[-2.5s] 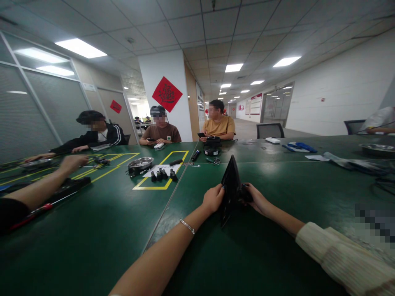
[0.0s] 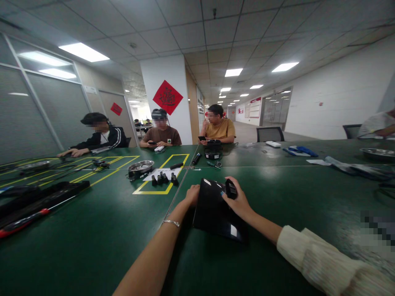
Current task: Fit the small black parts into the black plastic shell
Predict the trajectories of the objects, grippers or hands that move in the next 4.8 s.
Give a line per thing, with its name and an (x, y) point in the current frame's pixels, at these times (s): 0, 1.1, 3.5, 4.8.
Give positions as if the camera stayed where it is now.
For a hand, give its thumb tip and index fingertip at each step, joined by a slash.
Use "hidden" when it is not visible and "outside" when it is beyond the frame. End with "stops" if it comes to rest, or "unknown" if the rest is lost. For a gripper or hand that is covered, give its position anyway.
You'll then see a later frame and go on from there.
glossy black plastic shell: (217, 211) (213, 207) (331, 188) hidden
small black stand bracket: (231, 188) (219, 191) (257, 157) (189, 248)
left hand: (203, 191)/(204, 189) (186, 184)/(189, 181) (186, 184)/(187, 180) (183, 185)/(184, 183)
right hand: (225, 194)/(226, 179) (193, 227)/(190, 215) (263, 166)/(259, 166) unknown

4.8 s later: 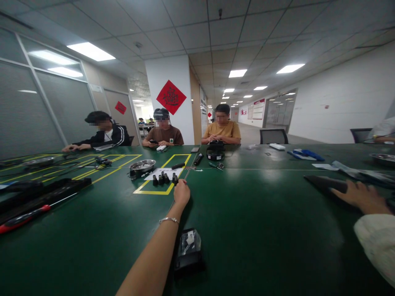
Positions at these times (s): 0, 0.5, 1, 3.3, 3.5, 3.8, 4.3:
glossy black plastic shell: hidden hidden (309, 163) (226, 229) stops

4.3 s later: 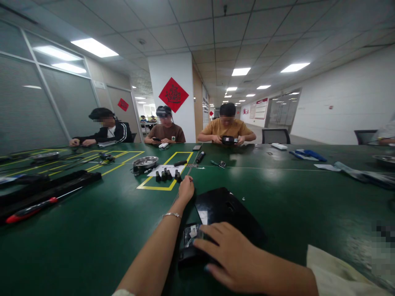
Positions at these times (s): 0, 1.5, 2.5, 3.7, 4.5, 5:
glossy black plastic shell: (227, 212) (227, 212) (227, 212) (227, 212) (239, 200) (245, 194)
small black stand bracket: (191, 244) (227, 189) (230, 200) (230, 200) (250, 191) (260, 203)
left hand: (190, 182)/(192, 180) (193, 183)/(194, 181) (199, 179)/(200, 177) (227, 179)/(227, 181) (190, 171)/(194, 174) (232, 194)/(232, 192)
right hand: (212, 269)/(197, 240) (227, 187)/(226, 184) (240, 193)/(247, 198) unknown

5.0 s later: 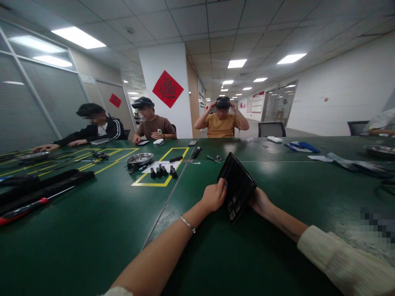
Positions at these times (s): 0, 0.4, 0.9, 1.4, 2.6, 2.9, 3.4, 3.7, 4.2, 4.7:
left hand: (226, 188)/(225, 186) (224, 187)/(223, 185) (224, 187)/(223, 189) (223, 186)/(221, 195) (224, 188)/(222, 188) (224, 187)/(222, 190) (225, 189)/(222, 191) (224, 187)/(220, 197) (225, 187)/(222, 190) (225, 187)/(221, 196)

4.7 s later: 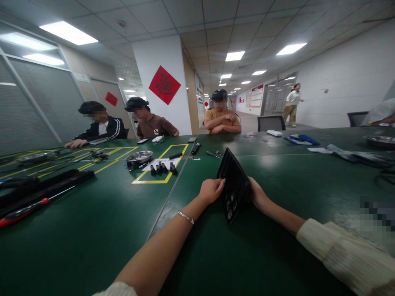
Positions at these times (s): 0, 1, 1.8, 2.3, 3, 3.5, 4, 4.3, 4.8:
left hand: (225, 181)/(221, 190) (224, 182)/(221, 187) (225, 182)/(220, 192) (224, 182)/(221, 182) (224, 182)/(221, 187) (224, 183)/(220, 190) (224, 182)/(220, 190) (224, 183)/(221, 186) (225, 183)/(221, 190)

